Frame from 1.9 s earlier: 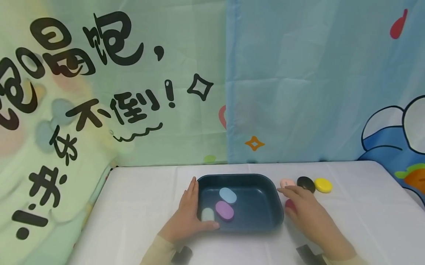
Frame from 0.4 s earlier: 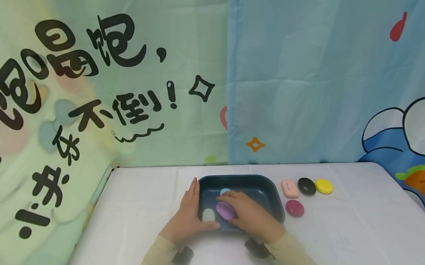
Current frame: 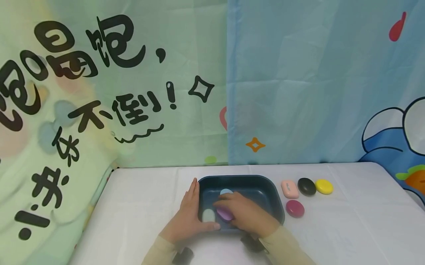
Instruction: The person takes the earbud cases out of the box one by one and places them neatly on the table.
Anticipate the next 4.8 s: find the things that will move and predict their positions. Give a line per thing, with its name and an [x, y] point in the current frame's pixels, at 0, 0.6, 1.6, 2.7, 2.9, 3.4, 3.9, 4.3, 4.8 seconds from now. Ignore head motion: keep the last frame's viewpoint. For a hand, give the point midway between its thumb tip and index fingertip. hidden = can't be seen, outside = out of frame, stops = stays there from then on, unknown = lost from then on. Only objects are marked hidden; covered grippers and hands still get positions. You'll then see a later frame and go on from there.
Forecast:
purple earbud case: [225, 213] [225, 215] [235, 205] [268, 202] [274, 203] [294, 202] [310, 200] [314, 205] [313, 208]
right hand: [236, 208] [235, 210] [244, 198] [274, 197] [281, 197] [296, 197] [312, 197] [316, 199] [315, 200]

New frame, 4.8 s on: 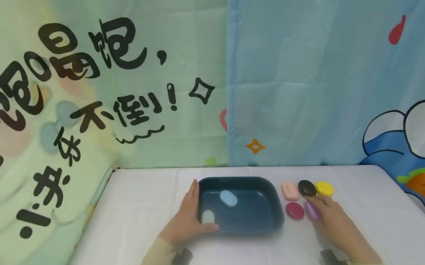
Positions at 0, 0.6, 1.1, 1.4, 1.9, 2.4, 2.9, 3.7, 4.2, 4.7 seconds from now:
right hand: [315, 203] [315, 206] [315, 205] [313, 198] [294, 193] [268, 193] [252, 193] [237, 195] [237, 198] [241, 197]

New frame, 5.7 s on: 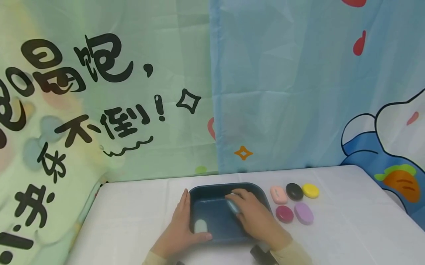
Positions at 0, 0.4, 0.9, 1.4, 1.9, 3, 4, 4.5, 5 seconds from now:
light blue earbud case: [233, 206] [242, 205] [255, 204] [267, 202] [282, 200] [310, 202] [313, 206] [314, 206] [317, 209]
right hand: [244, 200] [251, 199] [263, 199] [275, 197] [287, 194] [315, 198] [320, 203] [321, 202] [316, 194]

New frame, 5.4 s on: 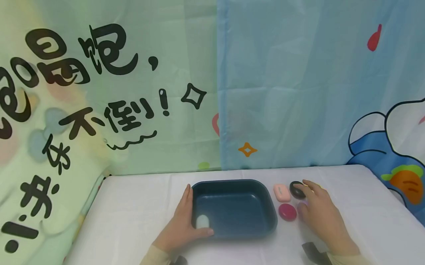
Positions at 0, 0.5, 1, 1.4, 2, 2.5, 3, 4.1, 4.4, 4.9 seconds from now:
pale green earbud case: [203, 222] [203, 222] [203, 222] [203, 222] [203, 222] [202, 226] [203, 224] [211, 215] [215, 212] [226, 210]
right hand: [306, 191] [279, 194] [253, 199] [233, 205] [217, 212] [214, 221] [215, 220] [222, 209] [227, 207] [237, 203]

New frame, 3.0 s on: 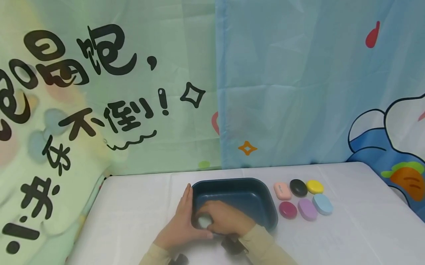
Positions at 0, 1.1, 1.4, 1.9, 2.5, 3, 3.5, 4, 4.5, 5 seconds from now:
pale green earbud case: [205, 221] [212, 212] [216, 210] [227, 207] [245, 208] [262, 209] [276, 212] [287, 221] [291, 229] [293, 232]
right hand: [216, 217] [223, 206] [228, 203] [237, 200] [254, 201] [270, 202] [284, 205] [291, 215] [291, 224] [294, 231]

